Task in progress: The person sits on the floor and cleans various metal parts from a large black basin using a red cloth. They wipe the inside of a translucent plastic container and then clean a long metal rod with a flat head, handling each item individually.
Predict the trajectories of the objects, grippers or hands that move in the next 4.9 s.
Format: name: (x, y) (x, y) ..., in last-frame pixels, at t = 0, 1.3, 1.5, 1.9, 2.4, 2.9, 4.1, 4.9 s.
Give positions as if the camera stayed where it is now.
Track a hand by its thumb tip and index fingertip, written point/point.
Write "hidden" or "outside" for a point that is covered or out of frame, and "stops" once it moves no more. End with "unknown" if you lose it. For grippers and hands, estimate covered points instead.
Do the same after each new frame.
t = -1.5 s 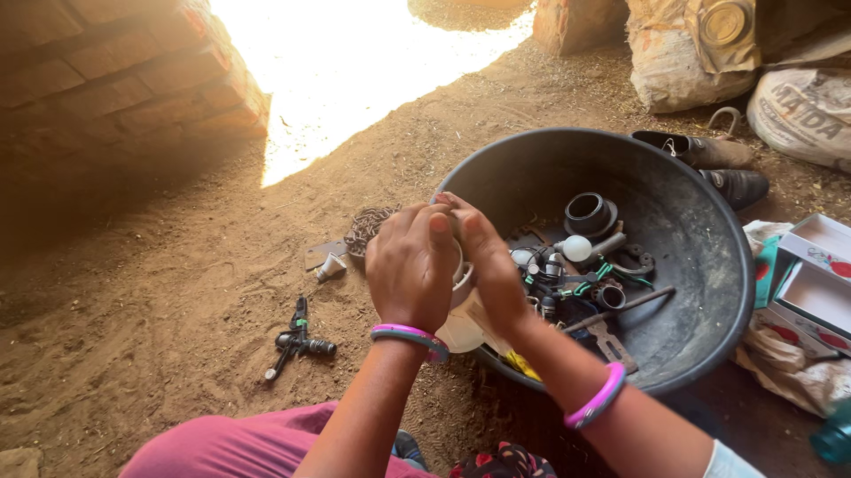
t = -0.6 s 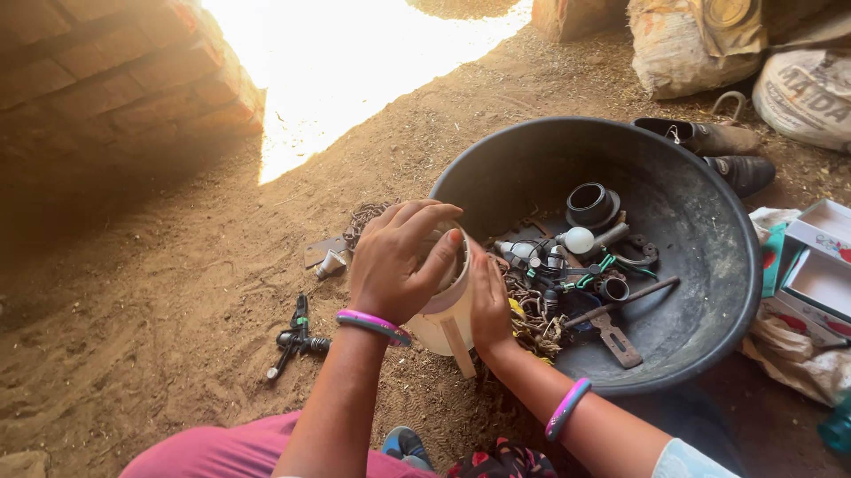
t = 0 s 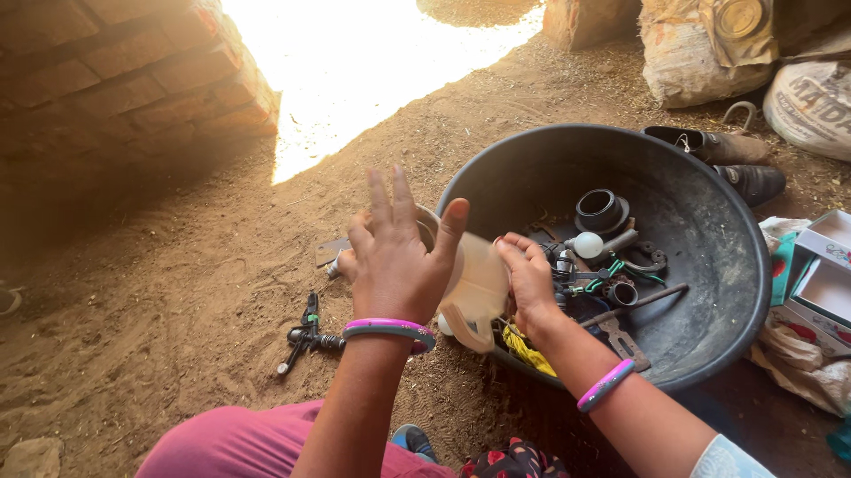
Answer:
translucent plastic blender jar: (465, 276) (431, 320) (438, 287) (445, 291) (423, 277) (454, 272) (512, 292) (502, 303)
red cloth: hidden hidden hidden hidden hidden (505, 210) (587, 192) (507, 223)
left hand: (462, 210)/(396, 169) (436, 261)/(404, 184) (443, 251)/(408, 169) (438, 273)/(422, 187) (333, 214)/(368, 199) (403, 210)/(425, 209) (504, 216)/(526, 217) (485, 214)/(513, 218)
right hand: (506, 245)/(505, 241) (446, 266)/(429, 254) (461, 239)/(442, 224) (474, 252)/(464, 234) (461, 236)/(444, 214) (496, 204)/(508, 185) (570, 265)/(540, 249) (521, 279)/(503, 259)

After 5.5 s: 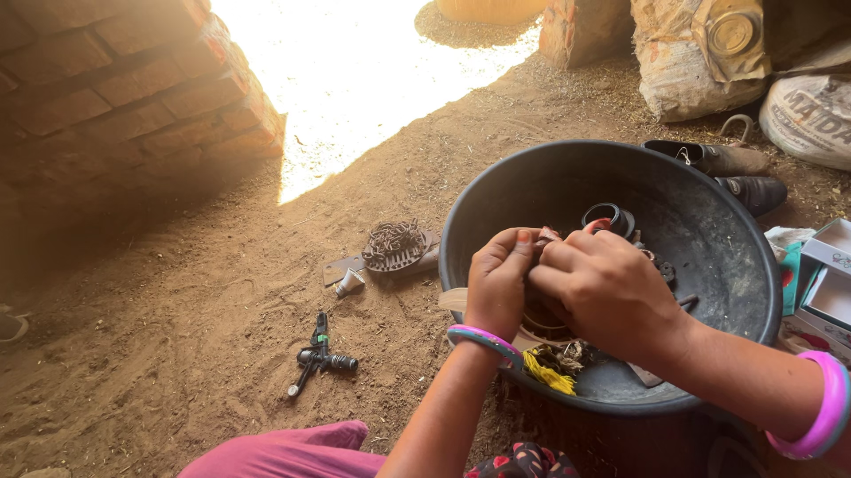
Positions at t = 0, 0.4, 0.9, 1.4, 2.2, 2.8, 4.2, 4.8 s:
translucent plastic blender jar: (535, 321) (535, 318) (526, 297) (537, 300) (525, 308) (531, 315) (540, 308) (517, 294)
red cloth: (569, 239) (567, 242) (560, 242) (588, 346) (583, 227) (608, 243) (612, 242) (593, 238)
left hand: (524, 231)/(548, 236) (516, 229)/(543, 236) (501, 226)/(528, 230) (518, 231)/(545, 233) (504, 229)/(528, 231) (515, 235)/(541, 239) (525, 237)/(553, 239) (482, 230)/(511, 229)
right hand: (550, 286)/(548, 283) (551, 314)/(535, 316) (550, 271)/(541, 253) (528, 298)/(522, 284) (564, 300)/(559, 298) (554, 298)/(532, 291) (538, 293)/(545, 278) (578, 197)/(580, 184)

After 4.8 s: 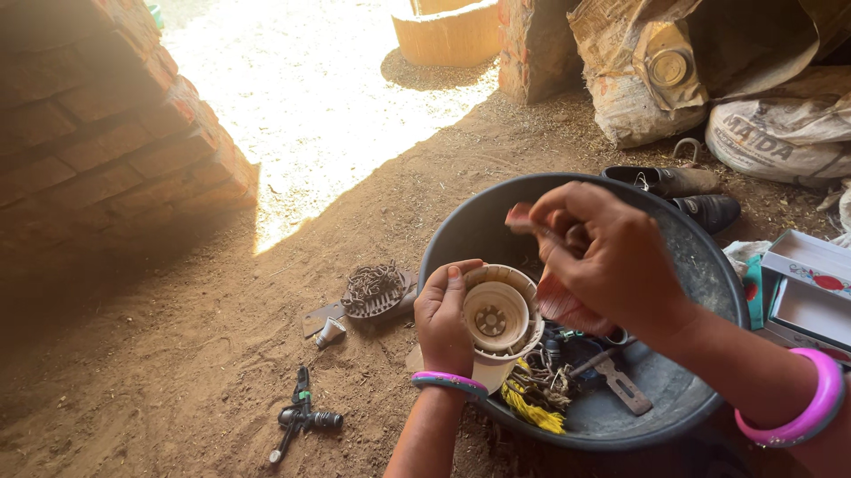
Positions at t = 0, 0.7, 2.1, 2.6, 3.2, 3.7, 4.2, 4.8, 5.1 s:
translucent plastic blender jar: (492, 329) (505, 330) (492, 342) (459, 331) (453, 330) (444, 366) (447, 344) (452, 327) (461, 335)
red cloth: (556, 272) (502, 261) (561, 272) (552, 268) (467, 291) (459, 270) (512, 276) (469, 325) (488, 298)
left hand: (451, 268)/(479, 264) (468, 271)/(485, 268) (460, 266)/(479, 264) (406, 266)/(425, 262) (413, 263)/(428, 256) (427, 258)/(422, 240) (412, 271)/(439, 262) (412, 263)/(439, 253) (415, 265)/(442, 254)
right hand: (537, 234)/(538, 221) (511, 302)/(502, 299) (492, 316)/(488, 278) (524, 234)/(519, 210) (481, 285)/(457, 252) (436, 323)/(428, 299) (529, 224)/(540, 229) (466, 349)/(484, 303) (490, 312)/(487, 306)

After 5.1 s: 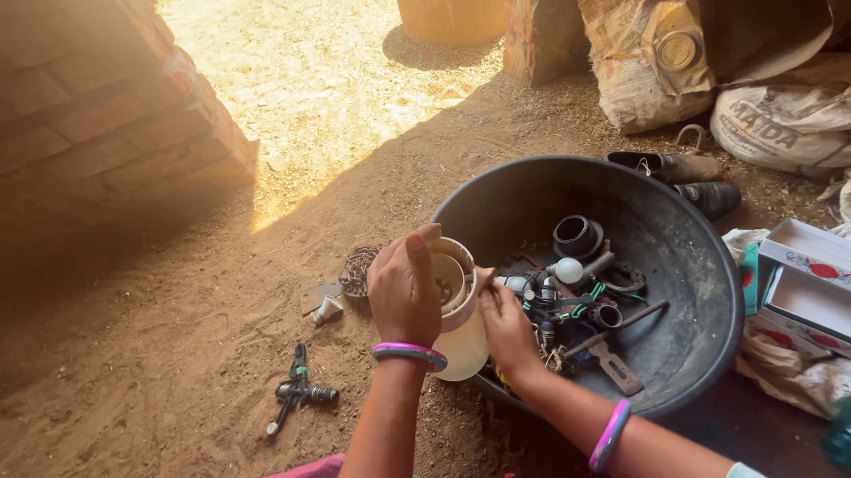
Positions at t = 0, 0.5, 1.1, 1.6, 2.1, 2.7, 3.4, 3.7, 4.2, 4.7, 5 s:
red cloth: (484, 279) (472, 226) (490, 244) (482, 246) (481, 227) (463, 237) (465, 233) (482, 266) (425, 293) (434, 294) (463, 250)
left hand: (409, 238)/(437, 231) (413, 233)/(436, 228) (419, 235)/(439, 231) (404, 247)/(408, 223) (465, 247)/(448, 193) (447, 245)/(447, 239) (453, 253)/(426, 225) (402, 233)/(421, 224) (402, 229)/(424, 226) (397, 232)/(418, 229) (400, 235)/(422, 232)
right hand: (486, 292)/(483, 287) (492, 247)/(479, 224) (504, 237)/(487, 227) (477, 238)/(479, 214) (474, 244)/(496, 159) (470, 240)/(454, 210) (456, 233)/(450, 211) (471, 265)/(455, 245) (433, 313)/(420, 296) (451, 312)/(447, 301) (475, 260)/(470, 251)

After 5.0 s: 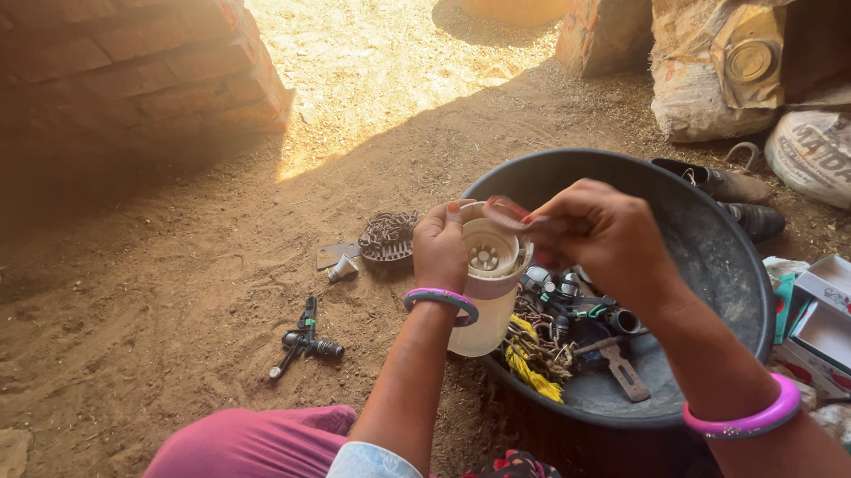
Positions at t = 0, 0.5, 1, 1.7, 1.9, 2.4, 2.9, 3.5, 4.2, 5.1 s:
translucent plastic blender jar: (485, 281) (512, 291) (493, 283) (508, 286) (529, 294) (515, 289) (509, 289) (519, 287) (506, 288) (505, 306)
red cloth: (524, 223) (534, 211) (531, 216) (538, 210) (542, 210) (548, 205) (522, 204) (521, 198) (532, 202) (555, 204)
left hand: (452, 202)/(474, 203) (501, 216)/(518, 218) (460, 209)/(484, 211) (485, 219)/(507, 219) (519, 226)/(530, 235) (500, 212)/(513, 217) (495, 210)/(509, 217) (503, 211)/(512, 220) (494, 210)/(507, 219) (484, 257)/(486, 210)
right hand: (535, 235)/(531, 225) (540, 226)/(542, 219) (530, 235)/(536, 226) (536, 228)/(545, 217) (540, 224)/(549, 216) (541, 228)/(554, 196) (538, 240)/(538, 207) (538, 237)/(539, 211) (545, 226)/(546, 208) (562, 213)/(541, 183)

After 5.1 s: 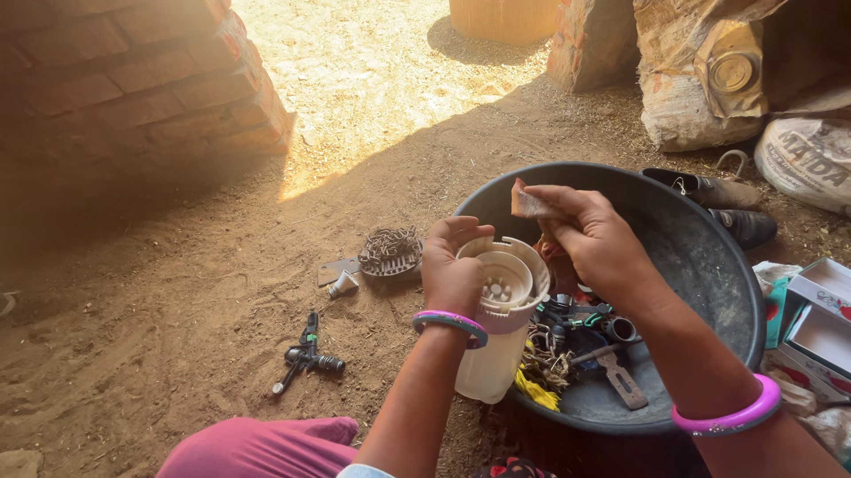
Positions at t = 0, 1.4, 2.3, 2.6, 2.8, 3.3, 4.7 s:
red cloth: (540, 215) (536, 226) (494, 241) (498, 245) (564, 194) (555, 261) (571, 227)
left hand: (476, 269)/(476, 222) (512, 249)/(513, 239) (493, 243)/(498, 225) (492, 241)/(462, 200) (501, 243)/(499, 214) (480, 230)/(490, 226) (484, 230)/(499, 222)
right hand: (547, 223)/(527, 195) (512, 239)/(524, 201) (484, 282)/(483, 197) (495, 262)/(484, 203) (559, 209)/(565, 155) (539, 249)/(554, 255) (552, 240)/(552, 236)

